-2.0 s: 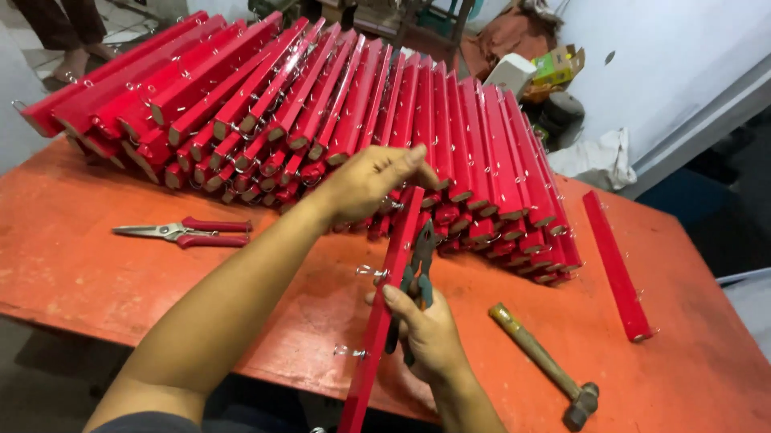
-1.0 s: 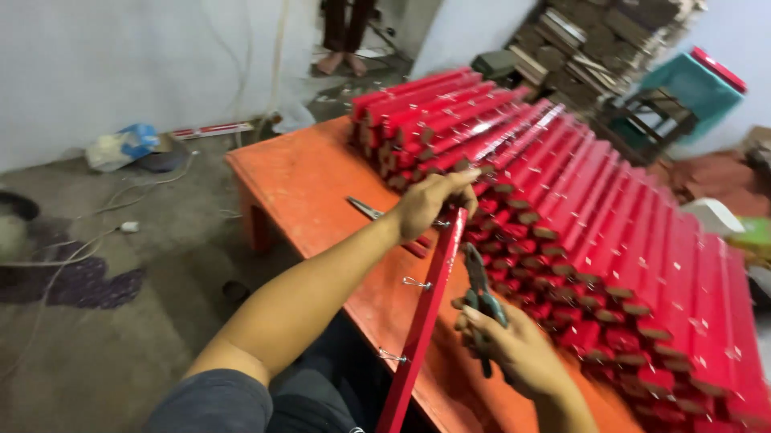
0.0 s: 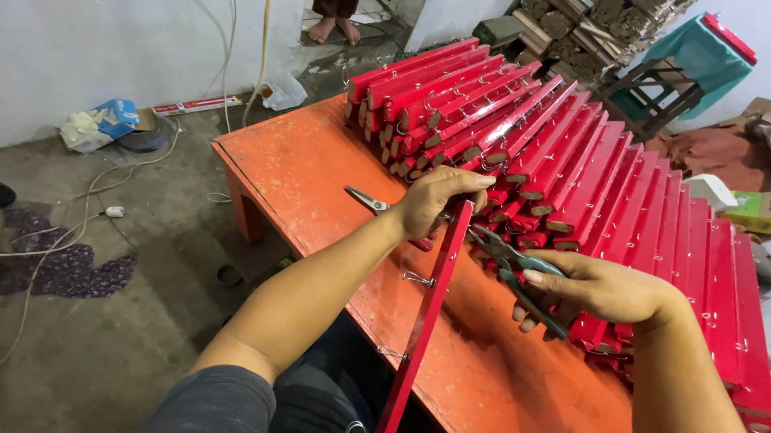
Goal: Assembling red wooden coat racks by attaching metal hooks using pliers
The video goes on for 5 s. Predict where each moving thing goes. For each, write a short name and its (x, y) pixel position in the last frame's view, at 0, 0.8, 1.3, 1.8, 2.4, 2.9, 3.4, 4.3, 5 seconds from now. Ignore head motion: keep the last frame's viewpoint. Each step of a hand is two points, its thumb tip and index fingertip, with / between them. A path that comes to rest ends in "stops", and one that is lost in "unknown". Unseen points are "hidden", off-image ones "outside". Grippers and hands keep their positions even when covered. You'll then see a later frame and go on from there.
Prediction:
red wooden coat rack with hooks: (425, 319) (420, 313) (423, 321) (430, 378) (457, 393) (450, 397) (437, 374) (426, 379) (427, 374)
teal-handled pliers: (514, 267) (476, 273) (458, 285) (494, 307) (502, 322) (486, 327) (502, 322) (491, 353) (497, 347)
left hand: (490, 178)/(476, 211) (473, 173)/(460, 207) (476, 181)/(466, 216) (480, 187)/(486, 234) (502, 213)/(512, 215) (478, 263)/(480, 256) (471, 248)/(480, 275) (477, 278)/(460, 280) (481, 282)/(473, 280)
right hand: (530, 278)/(497, 271) (494, 250)/(474, 314) (463, 283)/(445, 300) (507, 313)/(473, 309) (474, 335)/(478, 326) (457, 335)/(461, 339) (485, 327)/(477, 319) (505, 366)/(481, 368) (508, 358)/(501, 378)

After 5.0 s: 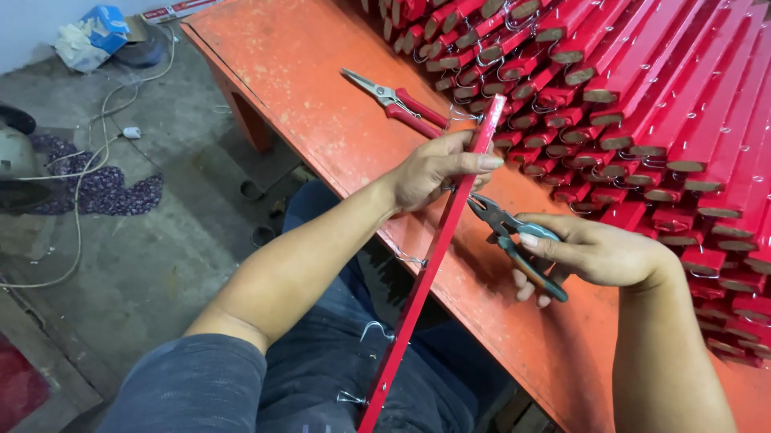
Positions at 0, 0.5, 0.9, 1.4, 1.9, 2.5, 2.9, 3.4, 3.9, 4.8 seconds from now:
red wooden coat rack with hooks: (432, 262) (424, 261) (422, 263) (445, 256) (456, 255) (473, 276) (508, 309) (550, 348) (550, 342) (658, 304)
teal-handled pliers: (511, 235) (499, 241) (451, 254) (472, 265) (475, 266) (492, 287) (553, 366) (573, 409) (553, 405) (623, 386)
left hand: (494, 161)/(486, 162) (482, 164)/(467, 160) (481, 159)/(474, 158) (482, 116)/(506, 152) (468, 196)/(483, 219) (505, 214)/(502, 237) (554, 299)/(559, 271) (602, 347)/(611, 322) (599, 337)/(604, 313) (745, 255)/(732, 282)
right hand: (521, 244)/(514, 266) (502, 227)/(503, 276) (474, 248)/(426, 280) (443, 289)/(445, 279) (440, 287)/(439, 278) (454, 309)/(456, 298) (563, 379)/(525, 368) (589, 429)/outside (575, 404)/outside (624, 401)/(580, 363)

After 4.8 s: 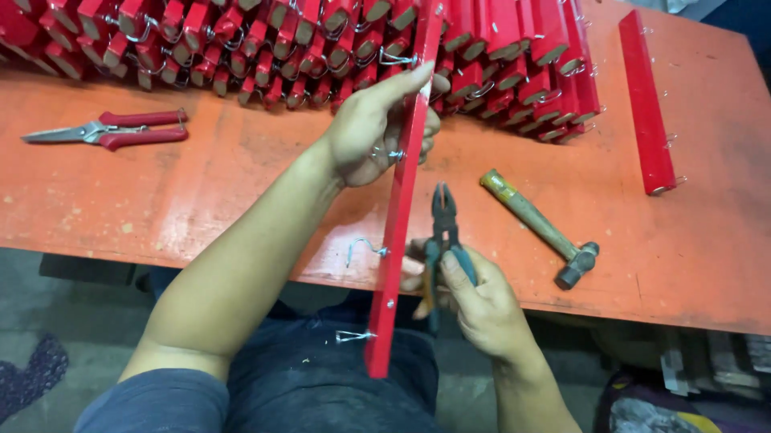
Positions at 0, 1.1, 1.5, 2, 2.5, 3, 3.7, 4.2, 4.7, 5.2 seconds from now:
red wooden coat rack with hooks: (408, 159) (621, 136) (550, 85) (533, 63) (519, 55) (465, 25) (481, 25) (471, 28) (497, 38) (540, 28)
teal-handled pliers: (446, 243) (721, 97) (594, 97) (578, 60) (561, 56) (601, 62) (589, 61) (500, 92) (563, 84) (545, 79)
left hand: (426, 68)/(445, 96) (504, 187)/(485, 202) outside outside (559, 74)/outside (508, 66)/outside (521, 62)/outside (512, 39)/outside (569, 12)/outside outside
right hand: (444, 257)/(412, 247) (671, 164)/(649, 113) (534, 104)/(534, 76) (492, 101)/(522, 78) (470, 103)/(498, 64) (600, 101)/(594, 100) (600, 105)/(606, 92) (538, 71)/(480, 135) (539, 88)/(518, 91) (479, 111)/(502, 101)

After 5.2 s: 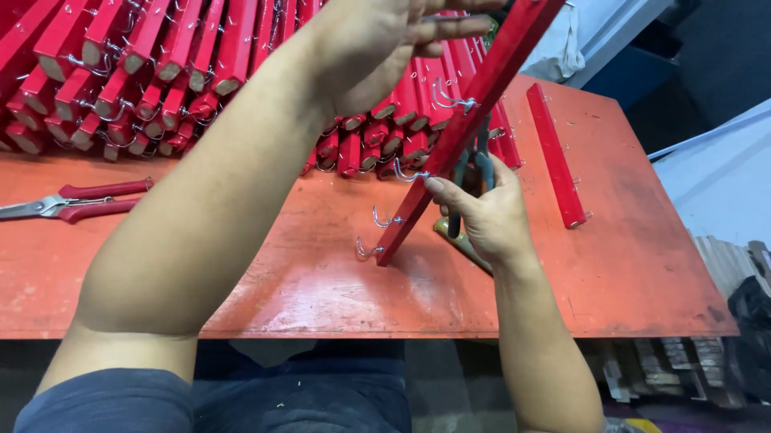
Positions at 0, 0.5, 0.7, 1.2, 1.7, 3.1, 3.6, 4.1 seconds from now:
red wooden coat rack with hooks: (467, 120) (461, 114) (456, 113) (430, 113) (435, 112) (417, 105) (423, 144) (497, 140)
teal-handled pliers: (476, 156) (470, 157) (462, 156) (470, 147) (577, 83) (469, 93) (448, 221) (565, 173)
left hand: outside outside outside (520, 47)/(524, 5) (503, 49)/(520, 23) (480, 12)/(486, 11) unknown
right hand: (429, 181)/(445, 171) (420, 184)/(447, 174) (410, 191)/(437, 181) (461, 161)/(449, 178) (580, 110)/(567, 84) (465, 96)/(445, 122) (434, 245)/(436, 238) (527, 201)/(532, 192)

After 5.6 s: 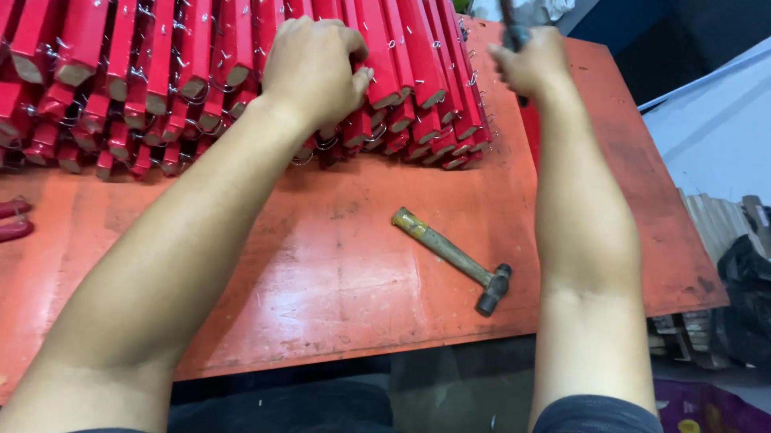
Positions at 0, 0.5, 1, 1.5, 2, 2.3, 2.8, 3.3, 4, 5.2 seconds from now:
red wooden coat rack with hooks: (531, 130) (528, 118) (543, 6) hidden hidden hidden outside outside outside outside
teal-handled pliers: (513, 30) (551, 107) (598, 44) (489, 57) (457, 38) (397, 41) (243, 173) (236, 209) (302, 178) (228, 223)
left hand: (371, 71)/(359, 59) (371, 70)/(359, 60) (369, 65)/(366, 33) (363, 25)/(357, 47) (305, 130)/(289, 114) (244, 165)/(220, 153) unknown
right hand: (490, 53)/(505, 58) (538, 142)/(554, 136) (585, 81)/(598, 70) (516, 53)/(512, 40) (391, 21)/(407, 37) (320, 60)/(347, 44) (191, 247)/(211, 207) (194, 286)/(208, 240) (323, 194)/(314, 202) (245, 197)/(240, 267)

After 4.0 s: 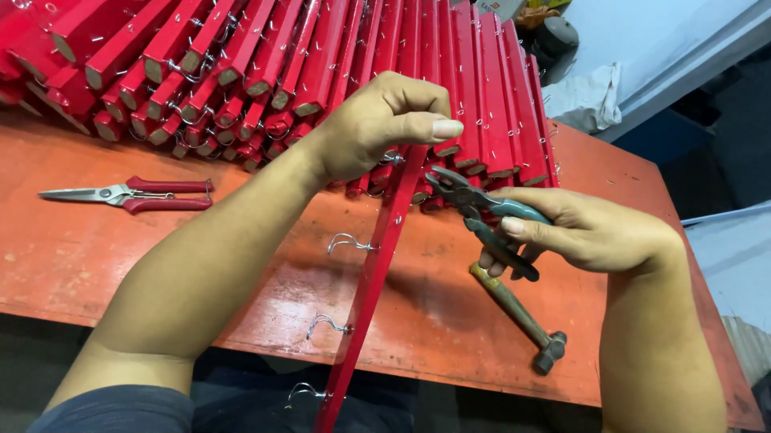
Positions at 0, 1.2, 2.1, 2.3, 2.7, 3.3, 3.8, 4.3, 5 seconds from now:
red wooden coat rack with hooks: (373, 274) (356, 269) (371, 287) (367, 290) (360, 299) (374, 311) (351, 295) (343, 290) (364, 298)
teal-handled pliers: (482, 214) (396, 233) (408, 254) (403, 260) (404, 263) (457, 297) (421, 292) (371, 302) (381, 317)
left hand: (457, 128)/(429, 150) (417, 118)/(384, 140) (380, 162)/(416, 167) (375, 166)/(410, 179) (390, 201)/(409, 177) (425, 230)/(436, 195) (384, 212)/(391, 187) (371, 196)/(379, 183) (327, 277)/(381, 259)
right hand: (505, 228)/(478, 232) (417, 217)/(393, 268) (374, 284)/(382, 247) (364, 287)/(373, 251) (375, 291)/(381, 266) (465, 308)/(461, 326) (429, 279)/(431, 324) (379, 301)/(352, 328) (342, 362)/(351, 316)

